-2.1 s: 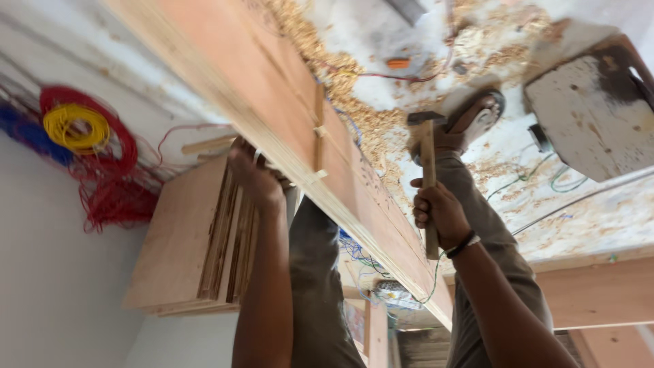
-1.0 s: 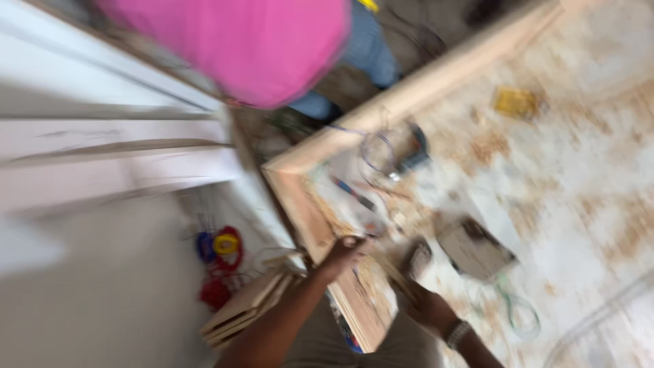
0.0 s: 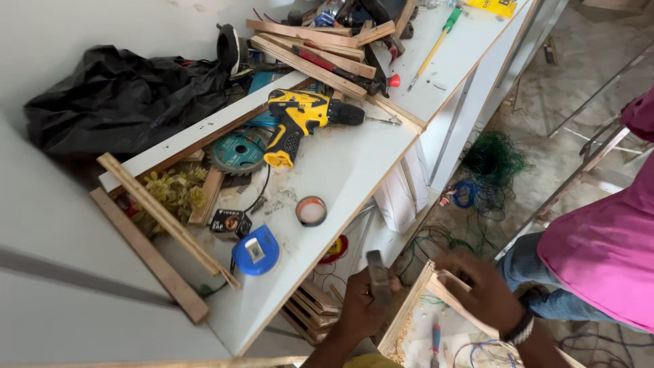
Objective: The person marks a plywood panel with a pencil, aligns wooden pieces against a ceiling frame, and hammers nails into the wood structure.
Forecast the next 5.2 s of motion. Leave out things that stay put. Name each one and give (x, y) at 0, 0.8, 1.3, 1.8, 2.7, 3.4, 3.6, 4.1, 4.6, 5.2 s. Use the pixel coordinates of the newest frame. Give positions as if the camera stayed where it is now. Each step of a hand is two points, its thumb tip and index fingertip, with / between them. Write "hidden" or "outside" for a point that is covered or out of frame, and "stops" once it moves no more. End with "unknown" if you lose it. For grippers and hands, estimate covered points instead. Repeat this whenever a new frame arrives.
hammer with wooden handle: (379, 279) (325, 271) (322, 266) (326, 275) (321, 278) (328, 276) (329, 274) (338, 275) stops
yellow and black cordless drill: (305, 112) (305, 112) (305, 112) (283, 131) (222, 172) stops
bunch of plywood strips: (319, 53) (319, 53) (319, 53) (319, 53) (319, 53) (319, 53) (306, 58) (323, 52) (306, 48) (312, 44)
left hand: (397, 287)/(395, 288) (323, 282)/(314, 262) (330, 279)/(303, 258) (329, 283)/(305, 264) (330, 285)/(303, 258) (328, 281)/(305, 257) (333, 280)/(305, 257) (334, 284)/(313, 259) (333, 280)/(317, 258) (332, 277)/(320, 261)
right hand: (443, 280)/(440, 265) (361, 194)/(360, 167) (338, 145)/(339, 108) (313, 148)/(313, 108) (315, 112)/(314, 109) (338, 123)/(330, 124) (349, 99)/(334, 93) (354, 90)/(342, 88) (349, 79)/(338, 80) (336, 72)/(326, 72)

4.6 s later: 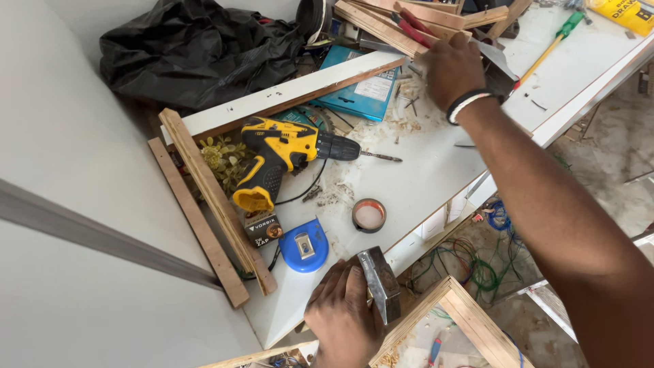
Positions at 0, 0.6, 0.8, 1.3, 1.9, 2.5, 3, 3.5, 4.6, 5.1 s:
hammer with wooden handle: (378, 285) (383, 287) (386, 288) (384, 293) (368, 281) (376, 278) (375, 276) (402, 233) (421, 239) (411, 235)
bunch of plywood strips: (404, 22) (412, 19) (413, 20) (420, 23) (420, 24) (411, 26) (414, 25) (411, 23) (417, 22) (424, 32)
left hand: (373, 288)/(361, 260) (374, 285)/(364, 265) (375, 288)/(367, 264) (376, 287)/(364, 260) (364, 287)/(353, 259) (369, 288)/(357, 259) (370, 288)/(355, 262) (409, 247)/(386, 224) (416, 256)/(402, 240) (415, 258)/(396, 231)
right hand: (433, 68)/(420, 66) (420, 57)/(408, 54) (427, 54)/(416, 54) (412, 70)/(414, 68) (423, 74)/(402, 59) (419, 82)/(397, 65) (412, 85)/(395, 58) (402, 71)/(385, 44) (413, 80)/(409, 70) (444, 106)/(442, 106)

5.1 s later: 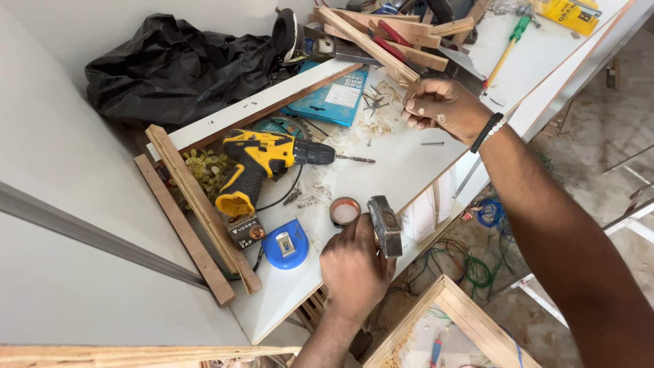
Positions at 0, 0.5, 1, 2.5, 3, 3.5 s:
hammer with wooden handle: (384, 227) (383, 225) (397, 213) (228, 316) (236, 300) outside
small metal nails: (413, 110) (413, 131) hidden hidden hidden hidden
left hand: (390, 248)/(370, 224) (387, 240)/(371, 220) (398, 233)/(375, 221) (262, 308)/(242, 295) (266, 307)/(243, 290) (273, 359)/(268, 346)
right hand: (410, 106)/(409, 106) (411, 127)/(405, 123) (418, 250)/(419, 233) (282, 255)/(276, 243) (284, 244)/(287, 233) (299, 266)/(302, 254)

